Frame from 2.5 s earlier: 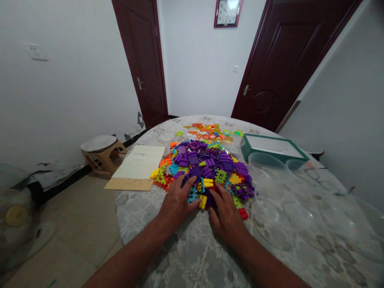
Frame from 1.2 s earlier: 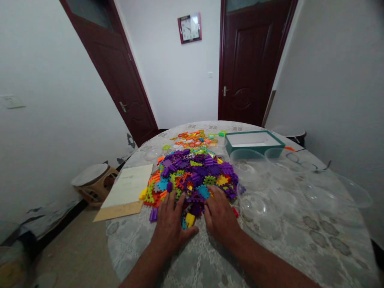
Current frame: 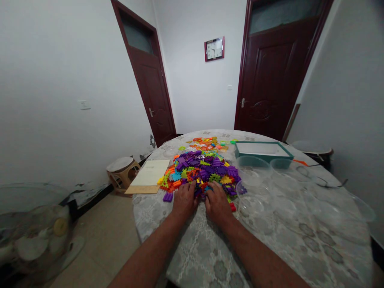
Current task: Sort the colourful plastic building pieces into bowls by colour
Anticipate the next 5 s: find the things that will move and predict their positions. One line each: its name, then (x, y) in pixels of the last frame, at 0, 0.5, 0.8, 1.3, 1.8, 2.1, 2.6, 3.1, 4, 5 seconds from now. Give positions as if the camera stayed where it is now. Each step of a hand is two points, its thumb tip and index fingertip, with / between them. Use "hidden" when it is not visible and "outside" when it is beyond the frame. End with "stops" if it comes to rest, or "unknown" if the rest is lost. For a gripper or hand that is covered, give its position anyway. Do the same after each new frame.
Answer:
handful of mixed plastic pieces: (197, 192) (193, 189) (187, 183) (191, 179) (199, 185) (202, 188) (196, 181) (200, 184) (201, 184) (205, 185)
red gear piece: hidden hidden (186, 176) (189, 167) (196, 173) (201, 176) (193, 170) (198, 173) (200, 173) (203, 174)
grey gear piece: hidden hidden hidden hidden (198, 169) (198, 169) (209, 163) (220, 142) hidden hidden
yellow double-tube piece: hidden hidden hidden (188, 178) (194, 185) (197, 188) (192, 181) (195, 185) (197, 185) (199, 186)
grey gear piece: hidden hidden hidden (193, 186) (197, 193) (198, 196) (195, 189) (198, 193) (200, 193) (202, 194)
left hand: (195, 196)/(195, 183) (191, 191)/(194, 181) (189, 180)/(186, 172) (192, 168)/(196, 167) (199, 176)/(202, 174) (204, 179)/(206, 176) (196, 172)/(199, 171) (200, 176)/(203, 175) (203, 176)/(204, 176) (207, 178)/(208, 176)
right hand: (209, 198)/(204, 194) (209, 197)/(204, 194) (210, 196)/(206, 194) (211, 194)/(205, 190) (216, 185)/(220, 175) (219, 180)/(220, 178) (233, 168)/(233, 167) (231, 144)/(229, 140) (237, 142)/(237, 140) (250, 162)/(248, 158)

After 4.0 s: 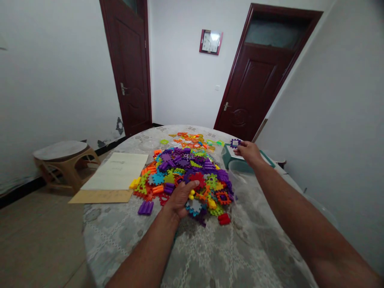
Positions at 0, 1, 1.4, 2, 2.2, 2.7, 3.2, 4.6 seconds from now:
handful of mixed plastic pieces: (197, 194) (201, 195) (202, 197) (203, 199) (202, 198) (201, 196) stops
red gear piece: (197, 180) (200, 181) (201, 182) (203, 184) (203, 183) (201, 183) (204, 183) (242, 213)
grey toothed piece: hidden hidden hidden hidden (215, 175) (224, 152) hidden hidden
orange square frame piece: (203, 192) (211, 194) (211, 195) (210, 198) (209, 197) stops
left hand: (201, 184)/(200, 183) (206, 187)/(204, 183) (205, 187)/(204, 185) (208, 189)/(208, 185) (207, 188)/(207, 182) (205, 185)/(205, 185) (207, 185)/(207, 182) (205, 181)/(207, 180)
right hand: (235, 147)/(234, 144) (251, 170)/(247, 166) unknown

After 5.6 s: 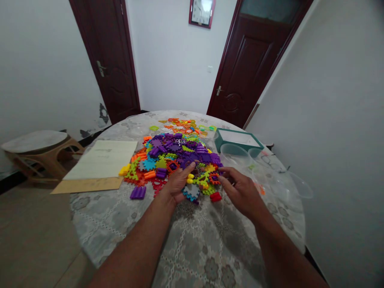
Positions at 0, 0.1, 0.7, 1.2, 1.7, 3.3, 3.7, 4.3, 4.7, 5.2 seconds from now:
handful of mixed plastic pieces: (193, 180) (194, 181) (194, 182) (193, 185) (194, 191) (193, 184) (189, 181) stops
lime green toothed piece: (203, 181) (204, 179) (236, 158) (254, 167) hidden hidden hidden hidden hidden hidden
purple gear piece: (188, 163) (189, 162) (189, 163) (192, 167) (199, 174) hidden hidden hidden hidden hidden
yellow double-tube piece: (190, 178) (191, 180) (191, 179) (194, 185) (197, 193) (202, 200) (200, 221) (200, 221) (200, 221) (209, 211)
grey toothed piece: hidden hidden hidden hidden hidden (211, 155) (212, 149) (216, 131) hidden hidden
blue ring gear piece: hidden hidden hidden hidden (189, 206) (191, 195) (190, 190) stops
left hand: (198, 164)/(200, 163) (199, 164)/(202, 164) (198, 165)/(198, 164) (203, 169)/(201, 170) (211, 180)/(208, 175) (193, 163)/(197, 165) (187, 159)/(192, 161) stops
right hand: (222, 177)/(218, 171) (208, 180)/(204, 173) (242, 159)/(241, 155) (259, 153)/(257, 150) (205, 171)/(203, 170) (214, 154)/(214, 155) (217, 150)/(216, 151) (221, 134)/(219, 132) (204, 195)/(205, 194) (208, 215)/(205, 209)

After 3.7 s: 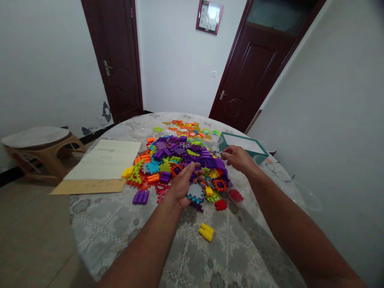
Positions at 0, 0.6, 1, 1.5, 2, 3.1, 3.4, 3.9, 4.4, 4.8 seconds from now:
handful of mixed plastic pieces: (195, 186) (196, 186) (195, 185) (196, 185) (196, 185) (194, 187) (194, 186) (194, 184) (193, 179) (201, 179)
yellow double-tube piece: (206, 232) (206, 232) (206, 232) (215, 220) hidden hidden (237, 166) stops
grey toothed piece: (218, 154) (223, 136) hidden hidden hidden hidden hidden hidden hidden hidden
grey gear piece: (195, 191) (195, 191) (195, 190) (195, 191) (196, 191) (217, 164) (217, 135) hidden hidden hidden
blue ring gear piece: (196, 197) (196, 197) (195, 196) (195, 196) (197, 197) (196, 195) (195, 194) (195, 193) (197, 195) (297, 177)
purple toothed piece: hidden hidden hidden hidden (193, 175) (193, 176) (192, 176) (191, 175) (192, 177) (201, 178)
left hand: (194, 164)/(198, 166) (195, 164)/(198, 166) (195, 163)/(198, 165) (194, 162)/(198, 165) (189, 159)/(198, 165) (186, 159)/(197, 165) (187, 158)/(196, 165) (184, 157)/(197, 165) (189, 160)/(198, 165) (203, 175)/(203, 165)
right hand: (223, 155)/(223, 156) (228, 139)/(225, 137) (210, 203)/(211, 201) (215, 225)/(212, 218) (233, 160)/(231, 154) (219, 162)/(216, 159) (217, 138)/(218, 133) (200, 201)/(194, 194) (209, 200)/(202, 196) (306, 182)/(301, 179)

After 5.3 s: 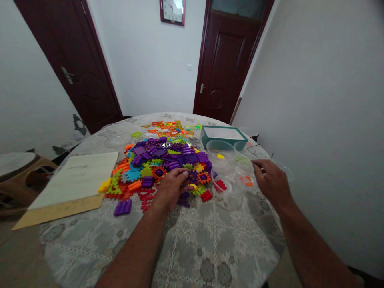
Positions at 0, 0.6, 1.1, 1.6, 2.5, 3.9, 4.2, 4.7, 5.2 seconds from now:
blue ring gear piece: (268, 167) (267, 178) stops
purple toothed piece: (182, 185) (194, 180) (223, 131) hidden hidden hidden hidden hidden hidden
handful of assorted plastic pieces: hidden hidden hidden hidden (175, 200) (176, 199) (176, 193) stops
left hand: (189, 173)/(189, 172) (195, 173)/(193, 181) (177, 167)/(178, 172) (132, 164)/(135, 162) (179, 227)/(166, 195) (179, 208)/(170, 185) (177, 202)/(170, 181) (177, 200)/(170, 181) (172, 200)/(170, 181)
right hand: (256, 167)/(252, 163) (200, 184)/(196, 185) (229, 128)/(226, 125) (187, 205)/(179, 200) (188, 206)/(176, 195) (181, 188)/(180, 184) (181, 187)/(180, 184) (180, 184)/(182, 183) (178, 185)/(182, 181)

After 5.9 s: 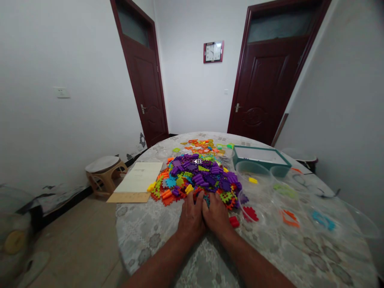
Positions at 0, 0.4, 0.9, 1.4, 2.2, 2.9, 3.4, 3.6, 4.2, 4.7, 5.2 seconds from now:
handful of assorted plastic pieces: (203, 198) (205, 199) (206, 206) (206, 201) (203, 197) (201, 194) (204, 193) (203, 193) (202, 191) stops
yellow ridged tube piece: hidden hidden hidden hidden hidden (211, 186) (214, 185) (214, 185) (224, 181) (251, 176) (251, 176)
right hand: (206, 201)/(206, 198) (208, 200)/(205, 200) (208, 198)/(202, 193) (214, 192)/(208, 189) (219, 191)/(211, 183) (215, 189)/(216, 182) (215, 189)/(217, 182) (214, 188)/(216, 180) (222, 184)/(225, 177) (245, 170)/(249, 161) (208, 203)/(206, 198)

